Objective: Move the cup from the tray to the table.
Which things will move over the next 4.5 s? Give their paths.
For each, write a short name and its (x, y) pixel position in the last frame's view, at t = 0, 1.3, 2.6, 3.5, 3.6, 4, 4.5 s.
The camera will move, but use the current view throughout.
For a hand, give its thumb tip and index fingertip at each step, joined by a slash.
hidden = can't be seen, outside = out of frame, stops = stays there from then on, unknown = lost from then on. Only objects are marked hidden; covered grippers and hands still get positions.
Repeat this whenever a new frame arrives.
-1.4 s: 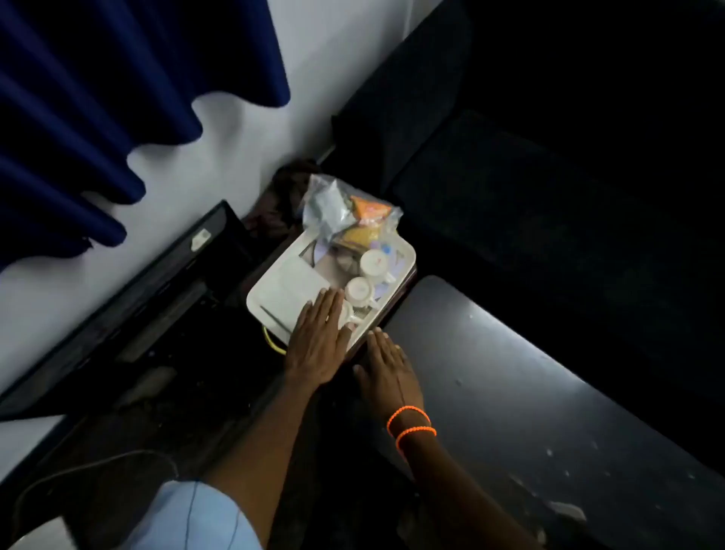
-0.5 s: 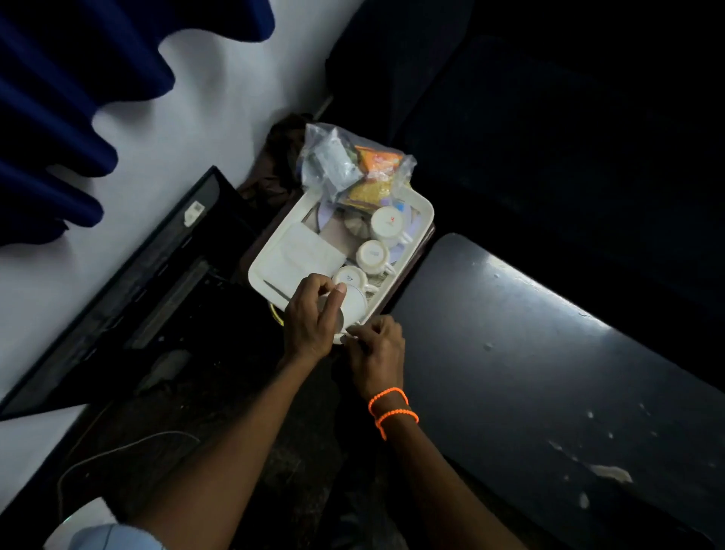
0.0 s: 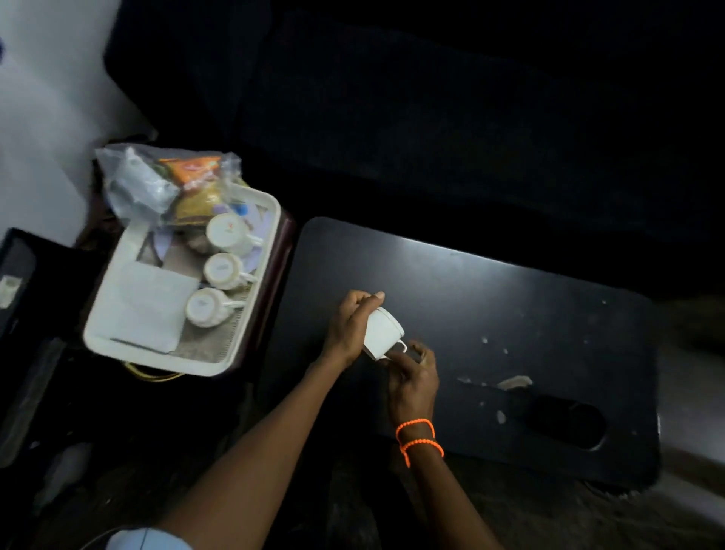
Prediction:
white straight-sided mug: (383, 332) (486, 425) stops
white ribbed teacup: (208, 307) (208, 307) (209, 307) (311, 328) (338, 337) (413, 381) (411, 402)
left hand: (381, 296)/(377, 309) (499, 404)/(502, 408) (185, 283)/(199, 307) (304, 357)/(291, 286) (330, 364)/(328, 296) (402, 389)/(424, 354) (402, 404)/(416, 383)
right hand: (393, 367)/(389, 356) (472, 459)/(483, 458) (227, 302)/(224, 310) (323, 355)/(329, 348) (341, 368)/(347, 361) (401, 409)/(406, 406) (393, 429)/(401, 429)

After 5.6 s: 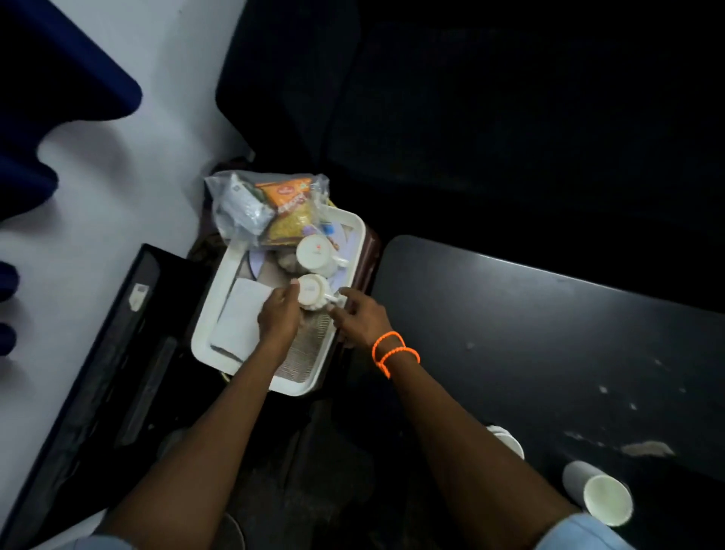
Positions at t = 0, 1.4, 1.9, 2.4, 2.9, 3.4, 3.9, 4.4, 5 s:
white ribbed teacup: (314, 291) (500, 381) (503, 376) stops
white straight-sided mug: (317, 255) (317, 255) (317, 255) (317, 255) (316, 256) (376, 252) (558, 331) (602, 400) (603, 406)
left hand: (295, 282)/(298, 292) (499, 407)/(488, 370) (496, 397)/(487, 362) (364, 268)/(340, 264) (282, 247)/(302, 254) (364, 249)/(358, 255) (555, 358)/(542, 313) (589, 403)/(595, 388) (579, 423)/(586, 395)
right hand: (328, 308)/(337, 294) (527, 336)/(495, 360) (534, 336)/(500, 356) (435, 272)/(421, 292) (324, 234)/(323, 254) (420, 232)/(387, 252) (619, 318)/(579, 328) (585, 408)/(615, 403) (594, 419)/(625, 411)

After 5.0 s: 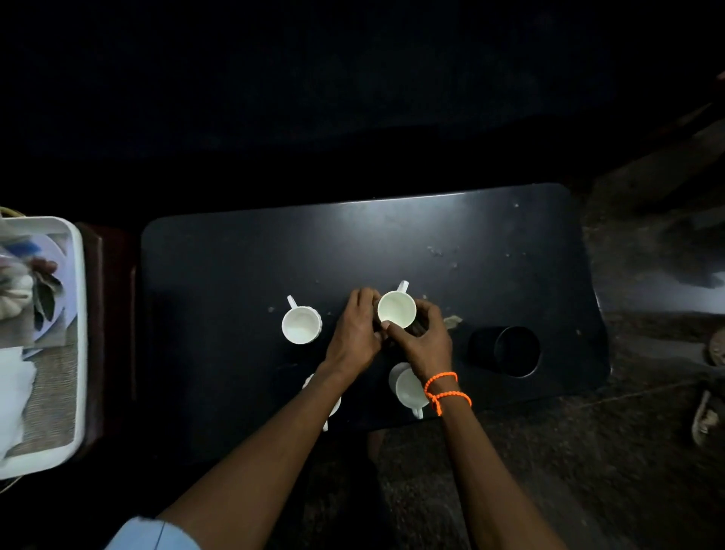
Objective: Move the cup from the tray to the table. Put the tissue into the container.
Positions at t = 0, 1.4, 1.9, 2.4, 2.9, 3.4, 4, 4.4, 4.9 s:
white ribbed teacup: (301, 324) (301, 324) (302, 327) (307, 321) (321, 321) (326, 318) (317, 320) stops
left hand: (380, 335)/(377, 308) (333, 431)/(316, 383) (324, 340)/(272, 321) (326, 330)/(296, 313) (334, 335)/(313, 314) (340, 333)/(316, 311) (294, 317)/(266, 307) (179, 346)/(168, 342) outside
right hand: (385, 326)/(408, 307) (383, 404)/(415, 371) (380, 321)/(412, 314) (378, 315)/(407, 292) (382, 326)/(402, 298) (380, 327)/(403, 299) (380, 308)/(405, 290) (250, 306)/(260, 282) (45, 381)/(37, 351)

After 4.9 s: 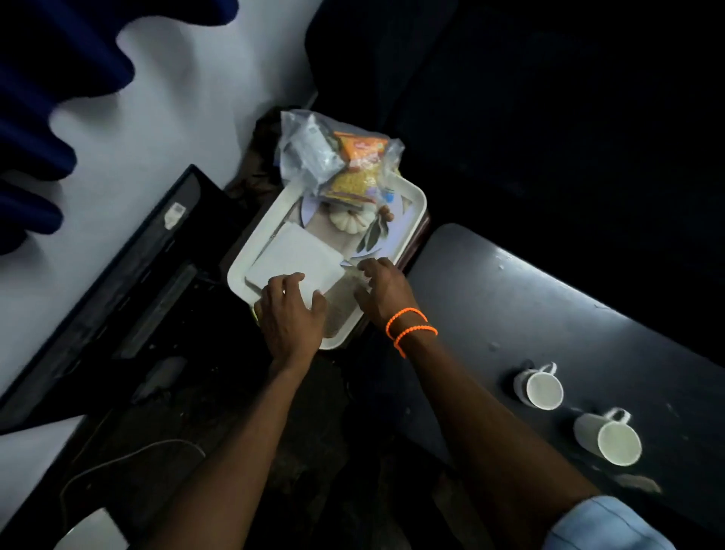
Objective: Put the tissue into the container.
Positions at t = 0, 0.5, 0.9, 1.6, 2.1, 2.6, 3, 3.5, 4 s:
stack of white tissues: (297, 261) (297, 261) (289, 257) (290, 255) (393, 282) (533, 322) (629, 372) (704, 451) outside
left hand: (316, 298)/(301, 283) (311, 317)/(283, 282) (312, 306)/(280, 278) (308, 288)/(283, 277) (345, 241)/(390, 251) (540, 297)/(538, 299) (645, 352)/(639, 353) outside/(713, 435) outside
right hand: (359, 293)/(361, 269) (338, 268)/(331, 233) (329, 253)/(329, 235) (312, 254)/(318, 240) (421, 283)/(414, 271) (552, 383)/(588, 292) (644, 436)/(713, 358) outside outside

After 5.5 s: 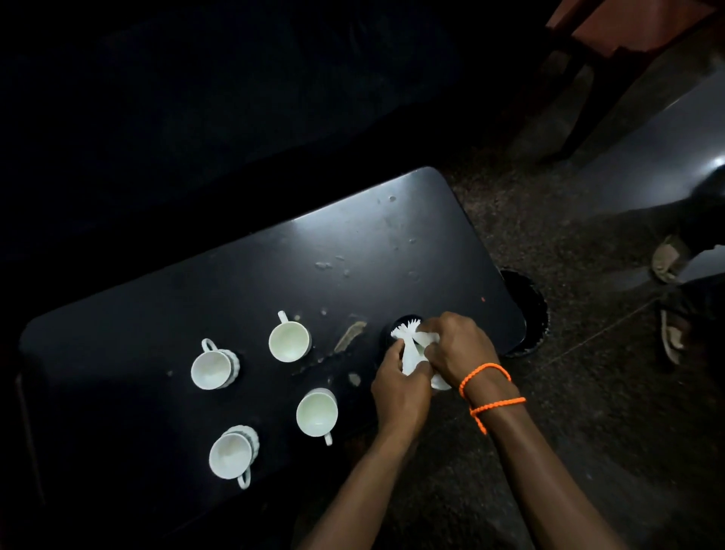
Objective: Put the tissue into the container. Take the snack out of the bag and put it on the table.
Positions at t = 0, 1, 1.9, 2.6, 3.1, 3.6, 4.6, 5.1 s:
stack of white tissues: (417, 349) (411, 340) (386, 348) stops
clear zip bag with blue seal: outside outside outside outside outside outside outside (60, 355)
left hand: (428, 364)/(419, 337) (377, 332)/(389, 337) (340, 336)/(354, 334) (61, 334)/(98, 339) outside outside outside (13, 350)/(23, 344)
right hand: (429, 341)/(420, 334) (425, 309)/(417, 330) (437, 305)/(421, 316) (85, 305)/(132, 292) outside outside outside outside/(8, 400)

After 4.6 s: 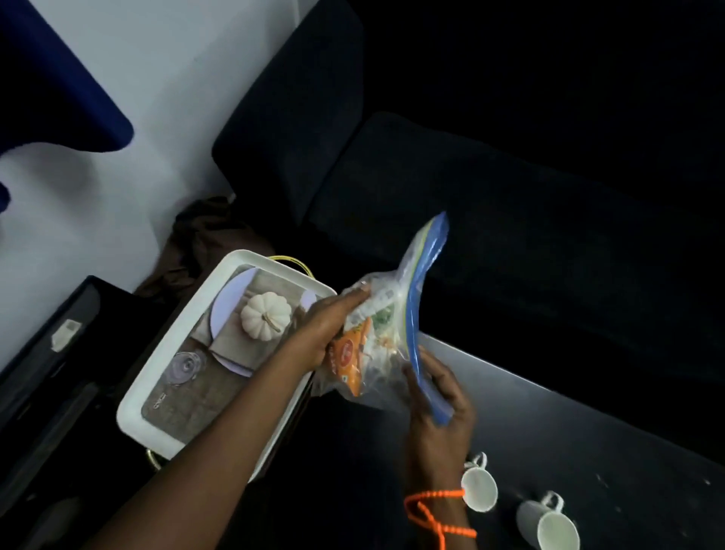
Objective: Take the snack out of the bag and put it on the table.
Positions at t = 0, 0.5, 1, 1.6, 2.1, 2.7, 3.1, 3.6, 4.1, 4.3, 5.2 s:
clear zip bag with blue seal: (379, 329) (418, 387) (429, 406) (424, 418) (436, 413) (452, 422) (432, 400) (451, 416) (461, 429) (454, 426) (457, 414)
white snack packet with green edge: hidden hidden hidden hidden (421, 379) (457, 387) (481, 393) (524, 455) stops
green and white snack packet with dark edge: hidden hidden hidden hidden (428, 423) (423, 412) (421, 405) (433, 418) (417, 388) (421, 381) (553, 448)
left hand: (374, 292)/(369, 308) (418, 372)/(417, 367) (454, 389)/(446, 398) (439, 397)/(447, 404) (391, 368)/(399, 371) (405, 382)/(414, 385) (390, 364)/(399, 370) (408, 370)/(423, 382) (415, 385)/(421, 391) (411, 380)/(419, 388) (414, 378)/(423, 392)
right hand: (402, 372)/(411, 350) (383, 441)/(406, 413) (444, 408)/(428, 410) (443, 416)/(429, 428) (494, 450)/(504, 445) (416, 362)/(415, 369) (506, 408)/(511, 400) (538, 443)/(547, 447) (411, 387)/(419, 391) (419, 391)/(426, 386) (581, 436)/(588, 432)

